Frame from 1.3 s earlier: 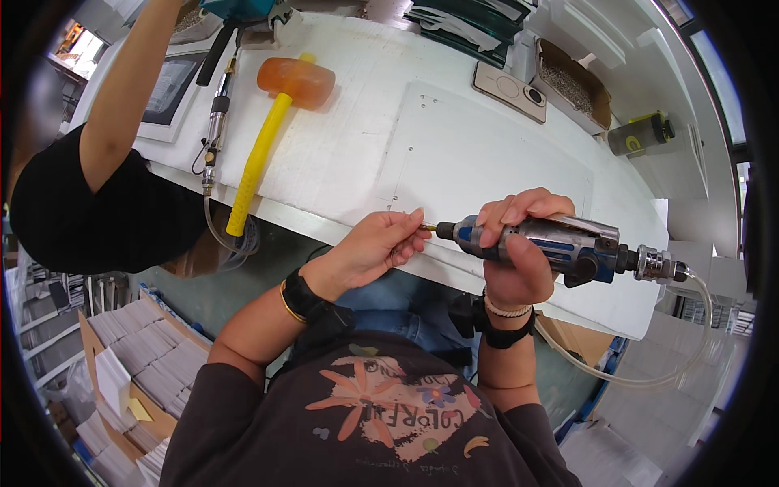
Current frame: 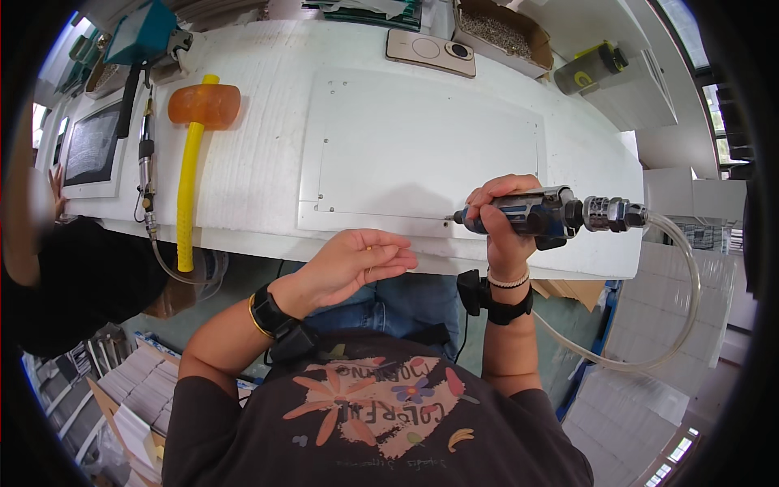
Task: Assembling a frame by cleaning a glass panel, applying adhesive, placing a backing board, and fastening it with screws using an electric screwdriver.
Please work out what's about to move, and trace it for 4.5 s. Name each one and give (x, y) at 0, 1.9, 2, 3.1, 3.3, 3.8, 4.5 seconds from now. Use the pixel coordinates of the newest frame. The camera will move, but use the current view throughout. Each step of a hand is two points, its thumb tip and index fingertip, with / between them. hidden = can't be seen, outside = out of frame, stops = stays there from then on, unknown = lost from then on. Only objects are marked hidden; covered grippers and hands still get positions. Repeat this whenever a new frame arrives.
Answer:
blue and silver power screwdriver: (533, 214) (571, 199) (577, 205) (571, 202) (558, 174) (564, 149) (524, 56)
left hand: (393, 245)/(407, 247) (428, 175)/(440, 179) (427, 172)/(436, 181) (440, 184)/(452, 199) (420, 173)/(432, 194) (413, 155)/(430, 170) (417, 169)/(432, 176)
right hand: (487, 208)/(502, 189) (562, 198)/(574, 165) (562, 201)/(574, 168) (561, 191)/(566, 161) (551, 173)/(557, 139) (542, 136)/(552, 112) (489, 53)/(495, 41)

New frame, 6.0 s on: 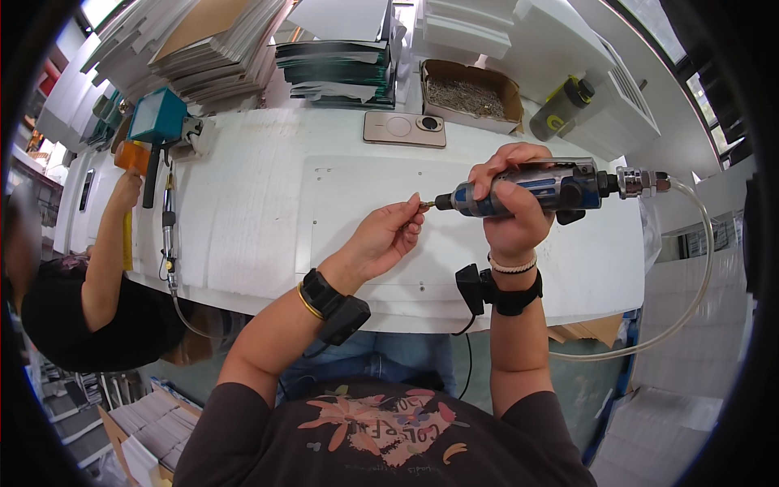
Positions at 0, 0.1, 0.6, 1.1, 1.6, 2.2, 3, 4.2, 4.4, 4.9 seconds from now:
blue and silver power screwdriver: (536, 190) (538, 192) (575, 173) (561, 157) (549, 144) (567, 161) (578, 191) (565, 163) (561, 159) (558, 157)
left hand: (412, 195)/(422, 211) (419, 196)/(428, 214) (455, 220)/(465, 226) (464, 229)/(474, 235) (468, 223)/(474, 236) (470, 190)/(474, 205) (476, 190)/(479, 214) (468, 241)/(479, 243) (471, 235)/(480, 242) (472, 224)/(478, 236)
right hand: (506, 189)/(514, 155) (513, 191)/(519, 159) (554, 164)/(562, 151) (541, 149)/(549, 141) (523, 145)/(527, 138) (545, 157)/(550, 142) (561, 186)/(565, 163) (543, 158)/(551, 147) (538, 155)/(544, 144) (537, 154)/(539, 148)

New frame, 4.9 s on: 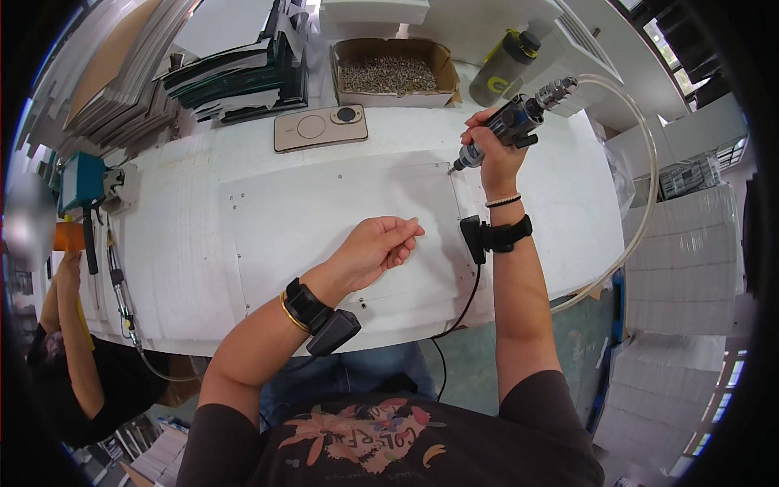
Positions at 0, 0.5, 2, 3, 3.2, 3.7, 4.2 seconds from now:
blue and silver power screwdriver: (504, 128) (550, 184) (555, 285) (526, 255) (526, 257) (565, 307) (559, 316)
left hand: (410, 223)/(420, 236) (415, 212)/(424, 223) (423, 263)/(425, 263) (425, 249)/(434, 259) (425, 250)/(434, 257) (439, 250)/(454, 253) (441, 251)/(459, 247)
right hand: (477, 129)/(479, 121) (515, 183)/(523, 153) (521, 281)/(535, 258) (482, 262)/(488, 251) (486, 259)/(493, 243) (538, 301)/(555, 272) (534, 308)/(551, 285)

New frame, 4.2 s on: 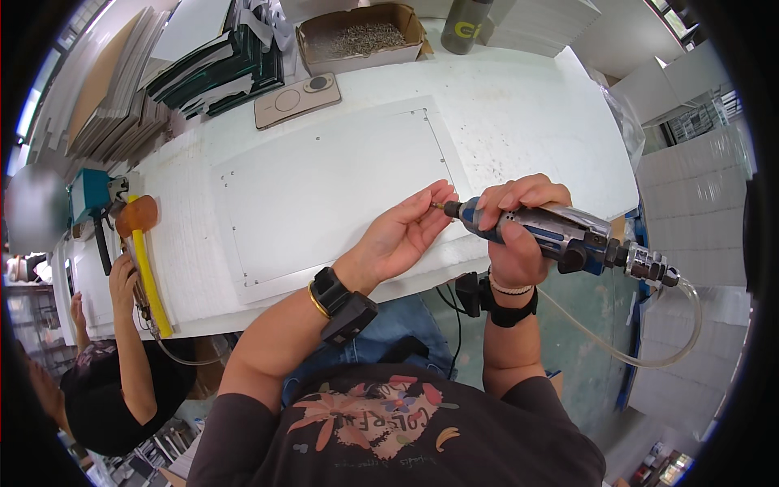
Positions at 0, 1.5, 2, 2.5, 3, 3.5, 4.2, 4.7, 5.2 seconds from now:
blue and silver power screwdriver: (548, 235) (525, 183) (522, 225) (362, 343) (326, 338) stops
white mirror frame with backing board: (338, 197) (338, 197) (338, 197) (338, 197) (338, 197) (339, 187) (332, 172) (365, 255) (548, 185)
right hand: (516, 227)/(531, 199) (480, 183)/(486, 173) (472, 240)/(473, 210) (410, 393)/(397, 360) (494, 181)/(485, 183) (450, 150)/(458, 153) (526, 150)/(496, 154) (528, 277)/(508, 273) (593, 278)/(590, 260)

